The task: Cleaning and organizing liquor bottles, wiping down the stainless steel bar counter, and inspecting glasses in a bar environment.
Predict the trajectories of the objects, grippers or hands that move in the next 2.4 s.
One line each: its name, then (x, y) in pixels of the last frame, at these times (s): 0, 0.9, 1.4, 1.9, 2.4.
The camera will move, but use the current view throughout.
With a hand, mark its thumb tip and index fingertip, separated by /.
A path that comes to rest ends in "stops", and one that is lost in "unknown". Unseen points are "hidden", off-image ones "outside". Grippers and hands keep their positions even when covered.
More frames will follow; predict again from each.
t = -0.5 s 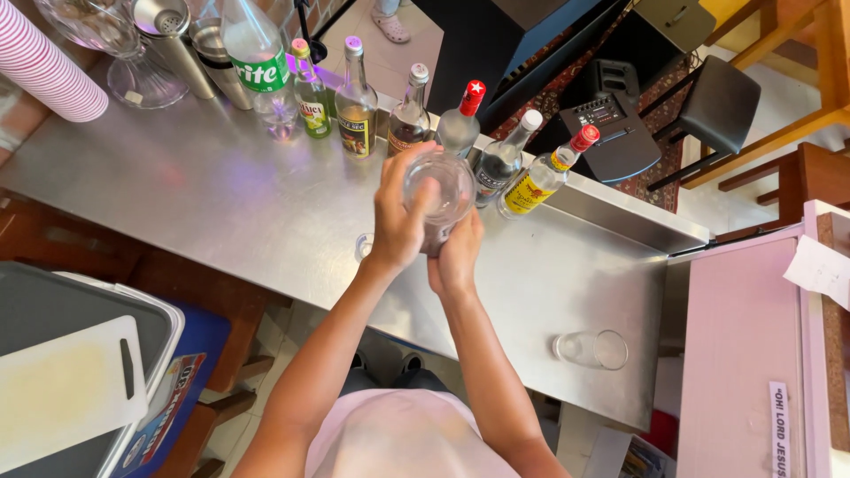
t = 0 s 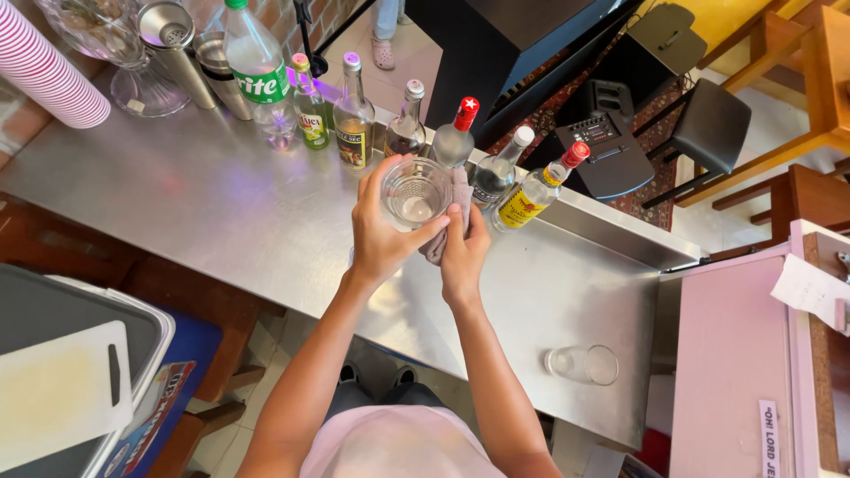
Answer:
clear drinking glass: (416, 194) (418, 249) (424, 255) stops
folded gray cloth: (452, 212) (457, 237) (456, 259) (458, 260) (466, 253)
left hand: (445, 220)/(402, 156) (436, 269)/(404, 217) (438, 274)/(416, 231) (402, 267)/(390, 227) (381, 270)/(365, 251)
right hand: (456, 206)/(446, 198) (453, 244)/(466, 229) (451, 269)/(465, 251) (454, 269)/(466, 254) (462, 262)/(474, 246)

